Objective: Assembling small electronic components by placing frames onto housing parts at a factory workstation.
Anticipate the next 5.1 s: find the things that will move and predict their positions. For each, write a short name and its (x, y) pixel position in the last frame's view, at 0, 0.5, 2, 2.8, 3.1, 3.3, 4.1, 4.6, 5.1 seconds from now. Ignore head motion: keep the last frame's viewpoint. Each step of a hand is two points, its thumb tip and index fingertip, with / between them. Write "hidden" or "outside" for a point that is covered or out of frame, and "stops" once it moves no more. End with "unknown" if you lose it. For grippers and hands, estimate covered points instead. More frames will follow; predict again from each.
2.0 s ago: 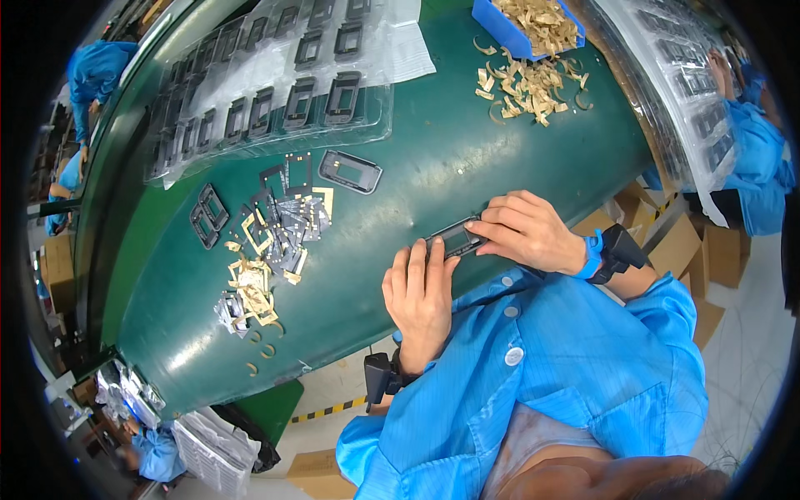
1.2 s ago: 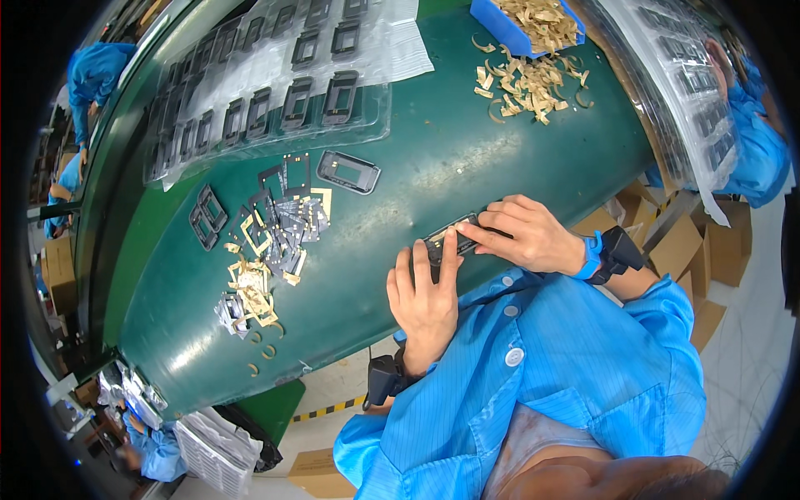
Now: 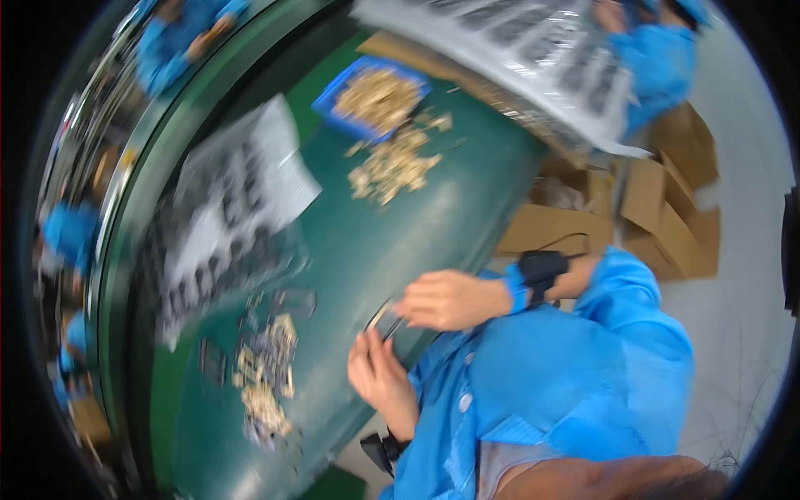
black plastic housing: (382, 324) (386, 326) (367, 331) (385, 323) (390, 318) (390, 321) (388, 319) (389, 316) (398, 312)
thin black adhesive frame: (382, 324) (395, 319) (359, 332) (376, 325) (395, 315) (399, 315) (401, 309) (402, 305) (410, 305)
tan backing paper strip: hidden hidden hidden hidden hidden hidden (411, 308) (427, 301) (443, 294)
left hand: (385, 343)/(371, 330) (406, 332)/(380, 306) (368, 341)/(356, 320) (374, 338)/(370, 324) (420, 331)/(396, 313) (433, 328)/(403, 307) (437, 322)/(402, 303) (440, 315)/(404, 300) (442, 309)/(401, 310)
right hand: (414, 325)/(404, 310) (419, 318)/(396, 294) (373, 321)/(363, 305) (387, 327)/(396, 313) (414, 286)/(411, 279) (403, 292)/(398, 287) (397, 297)/(394, 289) (403, 296)/(399, 290) (458, 283)/(462, 275)

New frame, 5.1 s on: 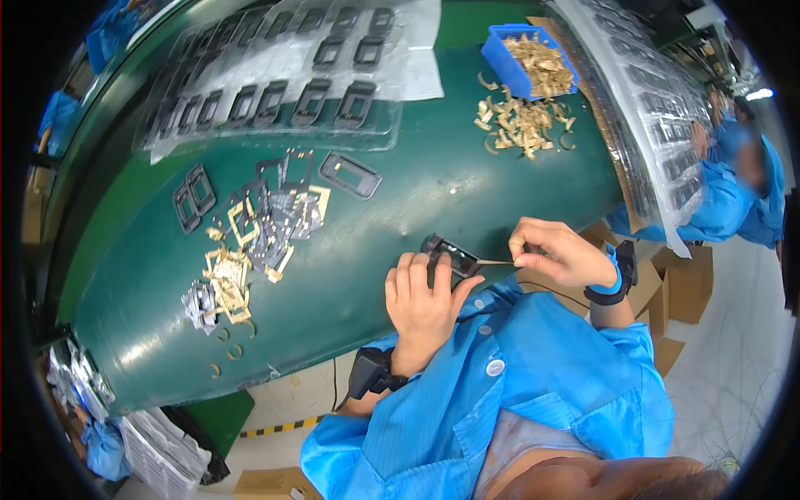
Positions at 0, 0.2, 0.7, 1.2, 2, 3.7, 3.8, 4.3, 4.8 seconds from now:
left hand: (475, 277)/(442, 256) (465, 273)/(437, 264) (423, 276)/(410, 261) (445, 261)/(436, 240) (441, 254)/(439, 243) (426, 269)/(423, 250) (436, 273)/(427, 246) (443, 278)/(441, 244) (440, 287)/(441, 246)
right hand: (517, 260)/(523, 255) (549, 182)/(551, 184) (527, 139)/(528, 121) (456, 256)/(454, 239) (454, 252)/(454, 242) (465, 252)/(462, 235) (471, 263)/(461, 241) (459, 272)/(455, 246) (472, 266)/(457, 247)

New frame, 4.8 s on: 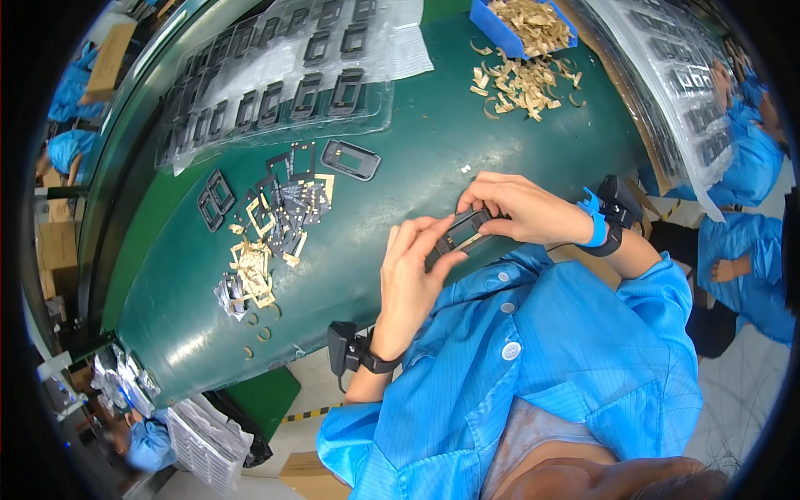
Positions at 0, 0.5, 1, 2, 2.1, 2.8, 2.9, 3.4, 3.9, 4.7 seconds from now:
black plastic housing: (461, 232) (445, 238) (429, 247) (431, 248) (431, 248) (448, 236) (432, 245) (440, 241) (423, 252) (457, 232)
thin black adhesive frame: (461, 231) (448, 236) hidden hidden hidden (452, 233) (438, 241) hidden hidden (459, 230)
left hand: (455, 258)/(451, 216) (457, 257)/(438, 210) (454, 255)/(428, 205) (449, 254)/(428, 213) (449, 255)/(427, 213) (448, 255)/(433, 223) (452, 254)/(435, 222) (461, 237)/(442, 213) (448, 254)/(426, 223) (451, 255)/(444, 234)
right hand: (486, 235)/(468, 216) (466, 244)/(462, 235) (461, 243)/(450, 239) (460, 244)/(456, 240) (459, 245)/(455, 241) (477, 236)/(476, 229) (461, 247)/(458, 241) (467, 232)/(457, 228) (454, 244)/(446, 238) (556, 103)/(558, 102)

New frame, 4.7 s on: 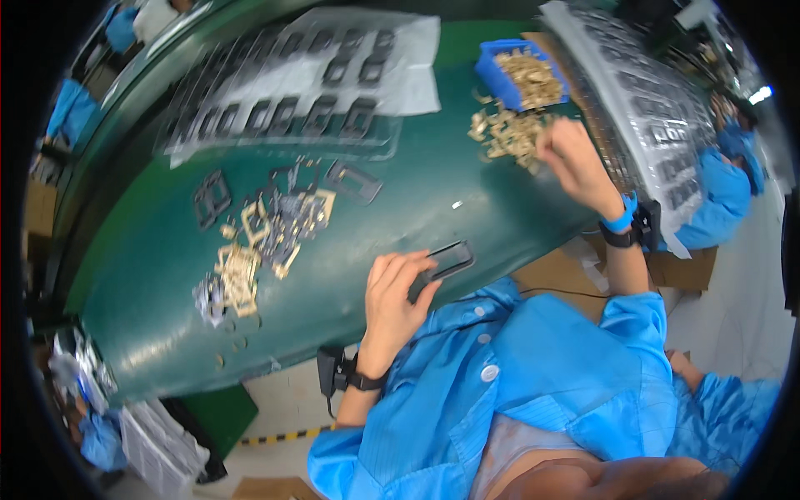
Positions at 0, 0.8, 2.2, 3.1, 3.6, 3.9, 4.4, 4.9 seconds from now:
black plastic housing: (446, 261) (443, 260) (423, 263) (387, 259) (385, 260) (386, 261) (430, 260) (442, 260)
thin black adhesive frame: (445, 261) (442, 260) (423, 263) (387, 259) (385, 260) (386, 261) (430, 260) (441, 260)
open cardboard box with plastic wrap: hidden hidden (622, 279) (589, 271) (584, 280) (572, 288) (584, 287) (584, 287)
left hand: (435, 285)/(431, 264) (440, 284)/(440, 270) (421, 274)/(415, 269) (388, 270)/(388, 261) (384, 274)/(388, 263) (386, 272)/(387, 263) (429, 279)/(435, 267) (444, 281)/(445, 272)
right hand: (544, 153)/(546, 153) (493, 215)/(493, 205) (442, 269)/(457, 270) (543, 252)/(546, 249) (536, 278)/(539, 275) (545, 303)/(548, 301) (561, 269)/(562, 270) (466, 276)/(460, 267)

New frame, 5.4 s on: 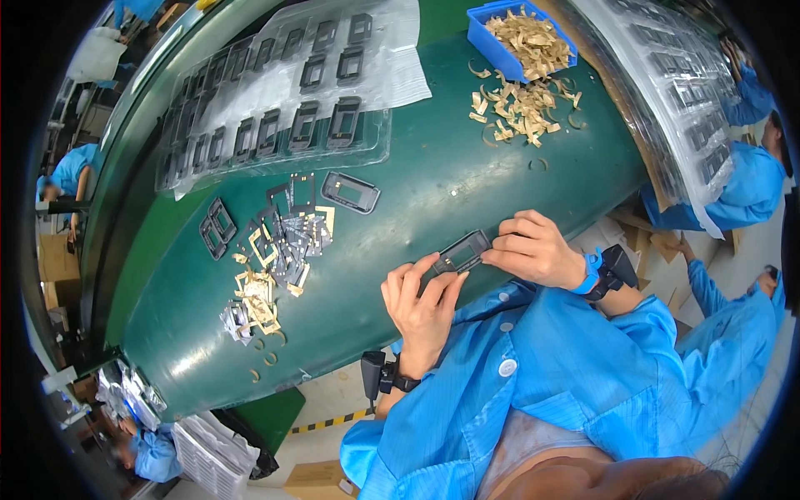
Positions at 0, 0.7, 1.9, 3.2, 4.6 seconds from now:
black plastic housing: (461, 252) (460, 254) (429, 248) (429, 243) (456, 251)
thin black adhesive frame: (460, 252) (458, 254) (429, 248) (429, 243) (456, 251)
left hand: (460, 277)/(454, 274) (454, 278)/(448, 275) (430, 261)/(421, 260) (428, 259)/(423, 258) (457, 274)/(450, 265)
right hand: (496, 261)/(486, 253) (492, 262)/(489, 253) (454, 262)/(470, 258) (456, 256)/(465, 253) (492, 258)/(482, 250)

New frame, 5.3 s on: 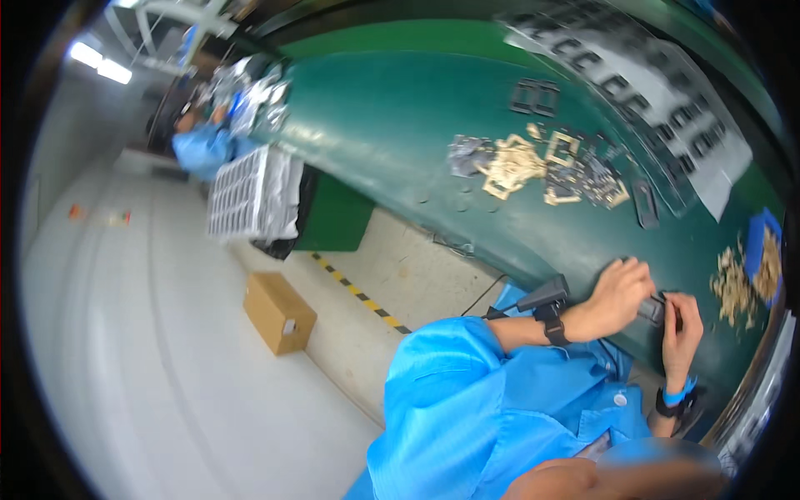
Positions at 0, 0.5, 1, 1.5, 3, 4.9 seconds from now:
black plastic housing: (652, 309) (651, 304) (629, 304) (633, 303) (618, 275) hidden
thin black adhesive frame: (652, 309) (651, 304) (629, 304) (633, 302) (618, 275) hidden
left hand: (639, 296)/(646, 295) (635, 321)/(633, 318) (615, 318)/(623, 298) (618, 314)/(633, 258) (617, 209)/(635, 197) (634, 259)/(640, 251)
right hand: (670, 307)/(670, 301) (653, 324)/(655, 318) (636, 332)/(651, 323) (639, 325)/(674, 282) (630, 224)/(641, 218) (639, 289)/(676, 248)

